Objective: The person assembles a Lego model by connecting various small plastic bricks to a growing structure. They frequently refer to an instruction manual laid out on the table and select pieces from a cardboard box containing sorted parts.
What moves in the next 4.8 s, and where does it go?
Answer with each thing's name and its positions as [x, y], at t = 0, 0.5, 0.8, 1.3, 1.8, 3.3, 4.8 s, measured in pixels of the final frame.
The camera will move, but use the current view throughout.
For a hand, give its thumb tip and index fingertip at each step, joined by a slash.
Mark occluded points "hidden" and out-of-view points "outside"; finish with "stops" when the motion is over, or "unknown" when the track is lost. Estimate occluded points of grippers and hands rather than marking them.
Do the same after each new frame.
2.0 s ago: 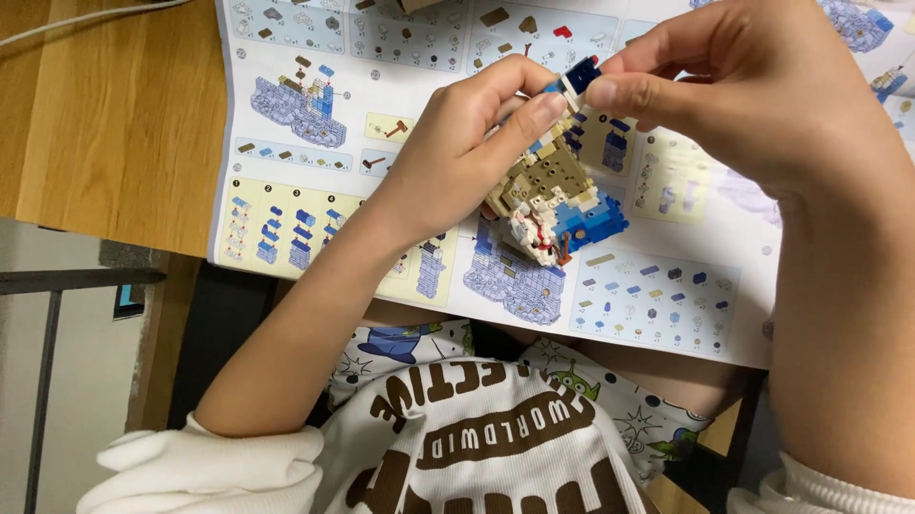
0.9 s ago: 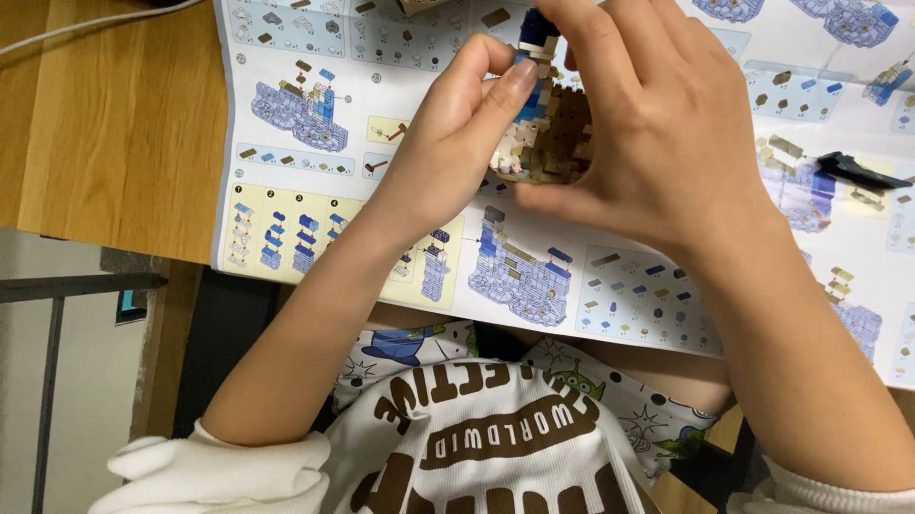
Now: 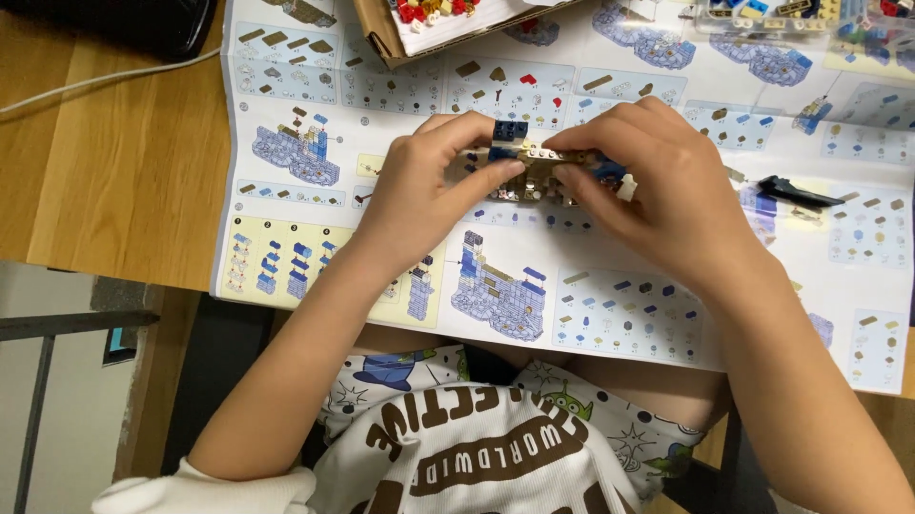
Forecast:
blue, tan and white Lego model: [543, 168] [550, 173] [685, 106] [629, 181] [584, 199] stops
left hand: [516, 168]/[512, 156] [527, 186]/[517, 176] [487, 138]/[504, 94] [512, 187]/[509, 176] [504, 176]/[512, 169] [486, 180]/[492, 175] [479, 157]/[492, 156]
right hand: [562, 172]/[554, 148] [539, 185]/[552, 165] [672, 100]/[712, 86] [617, 178]/[633, 158] [553, 163]/[561, 126] [681, 169]/[681, 144] outside

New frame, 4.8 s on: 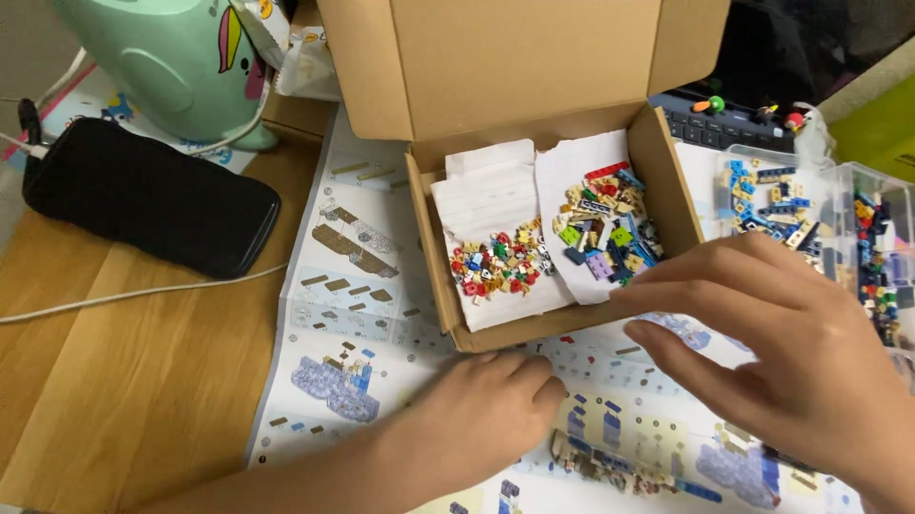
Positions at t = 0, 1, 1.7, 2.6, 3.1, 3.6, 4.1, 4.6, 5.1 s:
left hand: [522, 405]/[534, 405] [519, 377]/[512, 404] [522, 391]/[509, 406] [556, 400]/[549, 402] [536, 404]/[560, 389] [545, 358]/[562, 334] [549, 367]/[573, 350] stops
right hand: [638, 335]/[610, 302] [590, 255]/[587, 257] [658, 202]/[670, 202] [704, 188]/[678, 182] [687, 212]/[658, 198] [691, 247]/[678, 254] [649, 280]/[611, 270] [662, 265]/[606, 271] [697, 247]/[651, 260]

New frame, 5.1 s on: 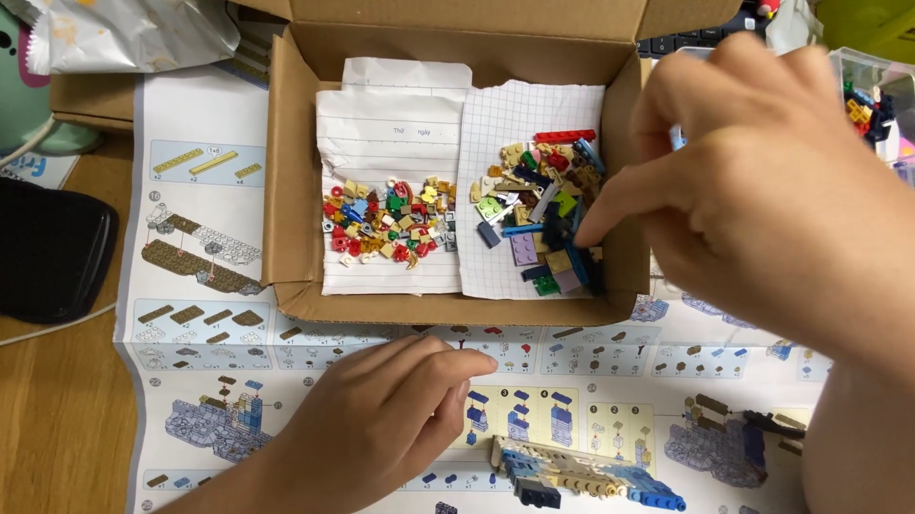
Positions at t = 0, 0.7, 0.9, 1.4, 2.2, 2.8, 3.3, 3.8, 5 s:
small dark tan brick: hidden hidden hidden hidden hidden hidden hidden [787, 449] outside
left hand: [465, 386]/[484, 367] [465, 388]/[487, 368] [463, 388]/[486, 368] [467, 392]/[488, 368] [465, 391]/[491, 370] [465, 389]/[488, 371] [465, 389]/[504, 367] outside outside
right hand: [635, 201]/[578, 225] [657, 186]/[561, 213] [638, 249]/[585, 280] [636, 229]/[591, 258] [599, 198]/[568, 205] [576, 219]/[574, 223] [600, 249]/[619, 234] [821, 461]/[815, 433] outside

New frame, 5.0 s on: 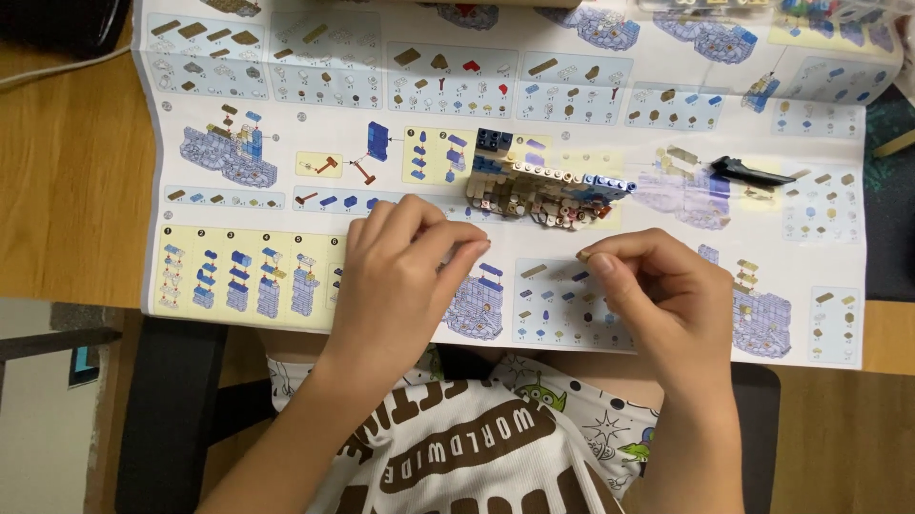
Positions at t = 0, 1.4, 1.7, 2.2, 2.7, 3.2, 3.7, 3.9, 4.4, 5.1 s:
blue, tan and white Lego model: [543, 188] [548, 138] [545, 132] [545, 129] [547, 130] [542, 137] [545, 137] [546, 130] [546, 125] [534, 110]
small dark tan brick: [583, 256] [560, 122] [553, 121] hidden hidden hidden hidden hidden hidden hidden
small dark tan brick: hidden [477, 226] [477, 226] [477, 226] [477, 226] [477, 226] [477, 226] [477, 226] [474, 229] [638, 109]
left hand: [480, 252]/[474, 234] [537, 126]/[545, 108] [538, 126]/[535, 112] [535, 118]/[506, 129] [533, 118]/[515, 119] [525, 125]/[516, 122] [528, 127]/[531, 115] [525, 122]/[521, 111] [522, 117]/[521, 102] [508, 97]/[512, 74]
right hand: [600, 259]/[590, 263] [566, 120]/[561, 127] [560, 119]/[558, 129] [604, 100]/[638, 50] [545, 124]/[555, 95] [542, 125]/[548, 101] [543, 129]/[552, 100] [626, 100]/[661, 70] [476, 245]/[483, 227] [645, 105]/[663, 93]

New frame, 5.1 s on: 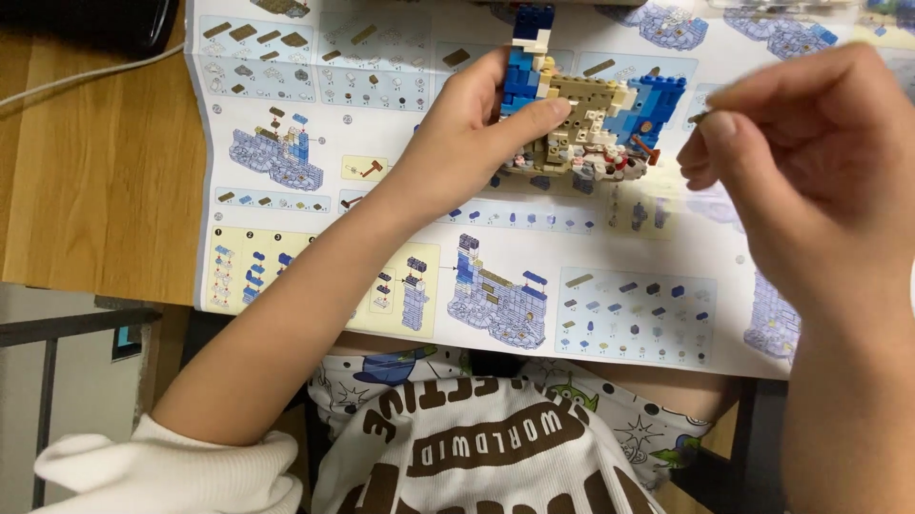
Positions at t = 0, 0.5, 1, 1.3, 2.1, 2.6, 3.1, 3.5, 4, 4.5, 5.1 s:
blue, tan and white Lego model: [583, 114] [574, 120] [577, 124] [580, 126] [580, 124] [588, 119] [592, 128] [589, 127] [598, 117] [586, 122] [591, 131]
small dark tan brick: [702, 119] [627, 108] [640, 105] [657, 98] [594, 140] [590, 132] [588, 144] [584, 144] [587, 135] [584, 133] [586, 144]
left hand: [560, 104]/[563, 77] [560, 110]/[559, 80] [565, 112]/[563, 85] [565, 125]/[565, 84] [588, 136]/[586, 80] [586, 128]/[580, 70] [585, 132]/[577, 62] [583, 134]/[565, 56] [575, 132]/[569, 32] [571, 133]/[567, 45] [572, 139]/[574, 59]
right hand: [710, 115]/[732, 104] [629, 113]/[648, 86] [634, 114]/[655, 64] [656, 109]/[685, 53] [596, 141]/[643, 112] [607, 121]/[658, 52] [594, 147]/[619, 69] [587, 144]/[628, 70] [603, 129]/[637, 70] [597, 130]/[605, 114] [591, 135]/[602, 129]

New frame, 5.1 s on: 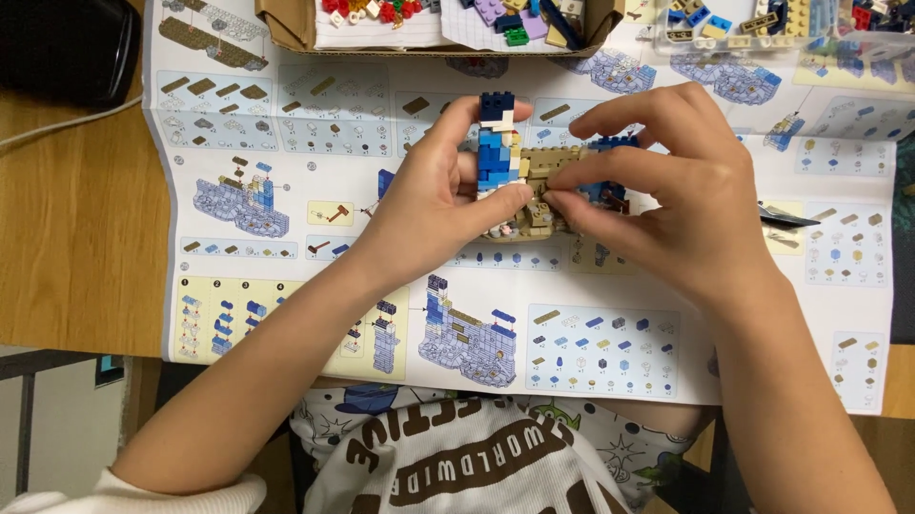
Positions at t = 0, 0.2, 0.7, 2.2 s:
right hand: [548, 184]/[558, 180] [549, 186]/[559, 179] [551, 192]/[553, 175] [555, 176]/[586, 114]

